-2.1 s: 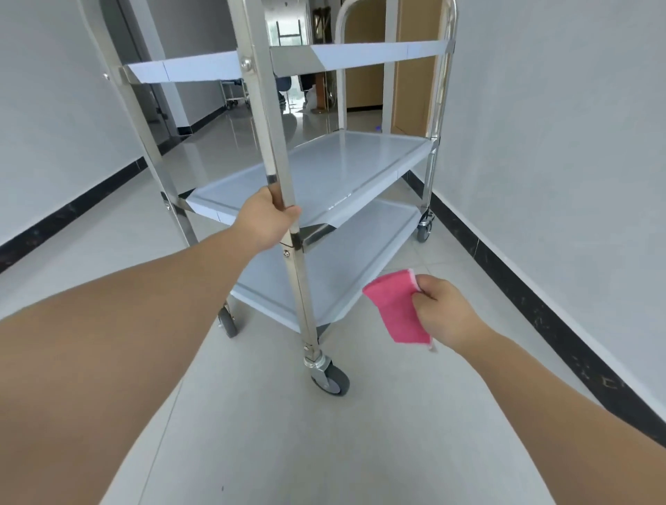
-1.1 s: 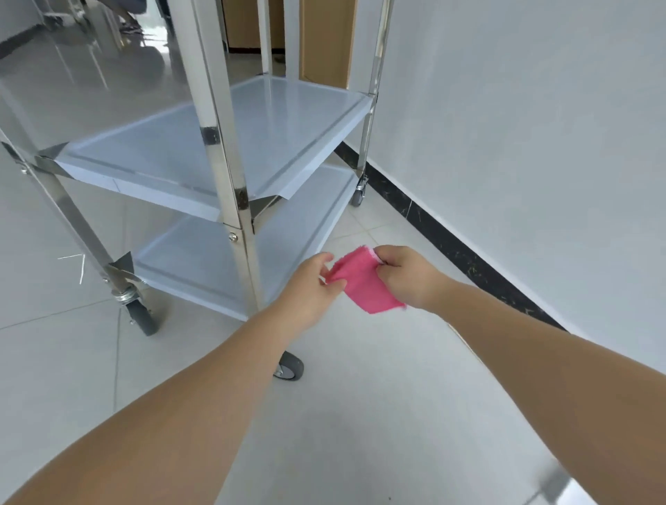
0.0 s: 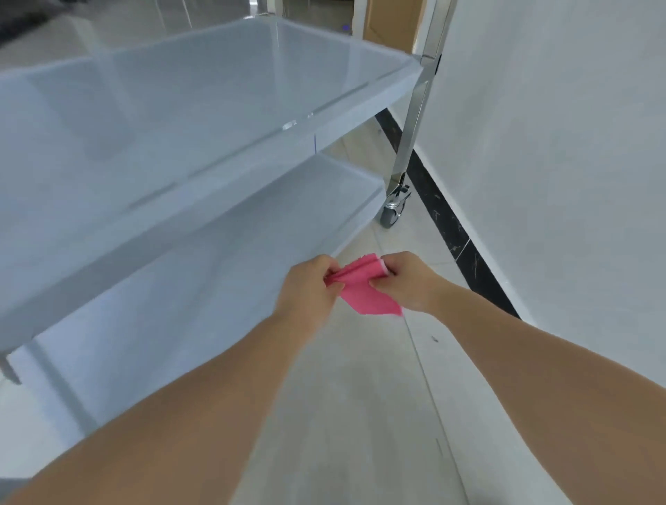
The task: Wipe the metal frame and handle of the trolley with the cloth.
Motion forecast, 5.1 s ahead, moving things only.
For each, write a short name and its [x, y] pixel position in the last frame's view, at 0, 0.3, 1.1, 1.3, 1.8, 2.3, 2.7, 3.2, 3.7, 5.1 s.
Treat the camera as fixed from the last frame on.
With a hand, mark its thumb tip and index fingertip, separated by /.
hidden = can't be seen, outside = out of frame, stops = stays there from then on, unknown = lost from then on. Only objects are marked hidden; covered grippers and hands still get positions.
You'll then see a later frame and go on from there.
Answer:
pink cloth: [365, 285] [386, 241] [399, 185] [391, 188] [382, 197] [358, 226] [345, 240] [336, 251] [321, 266] [225, 377]
left hand: [340, 283]/[342, 275] [351, 244]/[353, 229] [335, 256]/[343, 225] [337, 262]/[342, 227] [296, 303]/[301, 261] [301, 311]/[301, 267] [291, 314]/[295, 271] [229, 370]/[240, 319] [207, 391]/[219, 337] [164, 467]/[173, 389]
right hand: [379, 282]/[372, 288] [393, 234]/[375, 235] [392, 192]/[398, 189] [382, 194]/[393, 191] [373, 207]/[382, 200] [345, 236]/[359, 227] [332, 252]/[346, 239] [322, 267]/[334, 251] [312, 282]/[327, 267] [212, 411]/[233, 360]

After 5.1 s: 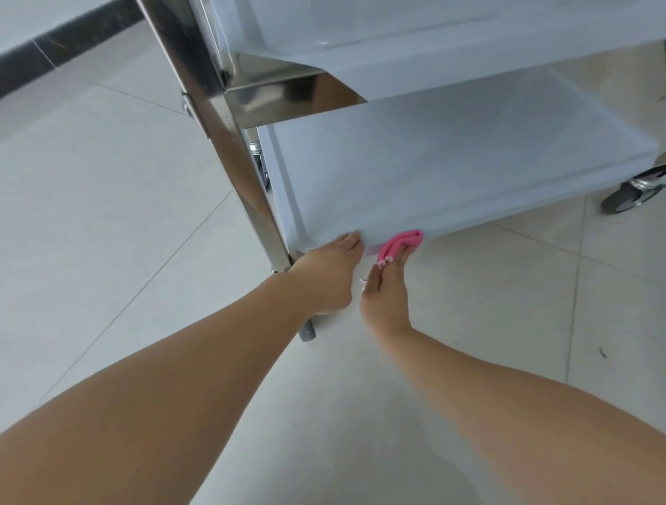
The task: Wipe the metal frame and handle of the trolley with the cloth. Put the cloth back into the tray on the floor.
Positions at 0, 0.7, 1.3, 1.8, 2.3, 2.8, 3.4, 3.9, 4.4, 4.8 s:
pink cloth: [400, 245] [391, 244] [320, 266] [571, 193] hidden hidden hidden hidden hidden hidden
left hand: [337, 275]/[362, 229] [216, 290]/[245, 232] [224, 296]/[267, 255] [523, 238]/[546, 188] unknown
right hand: [378, 263]/[411, 235] [371, 259]/[386, 245] [308, 283]/[311, 266] [611, 164]/[580, 160] unknown

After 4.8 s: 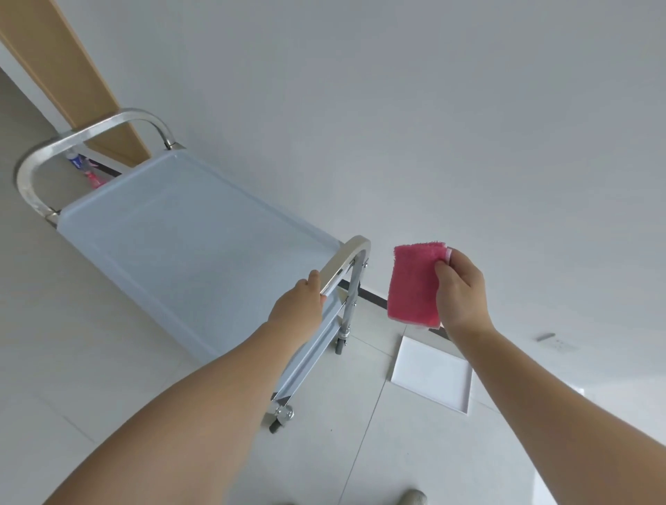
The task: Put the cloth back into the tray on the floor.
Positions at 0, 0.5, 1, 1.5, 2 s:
pink cloth: [416, 284] [470, 275] [550, 275] [523, 317] [448, 355]
three-shelf metal trolley: [208, 260] [254, 236] [236, 295] stops
left hand: [321, 291]/[312, 277] [371, 240]/[359, 226] [586, 268]/[557, 261] [532, 302]/[527, 307] [431, 332]/[430, 327]
right hand: [440, 270]/[427, 271] [495, 265]/[485, 268] [549, 285]/[542, 245] [527, 327]/[517, 299] [471, 360]/[470, 346]

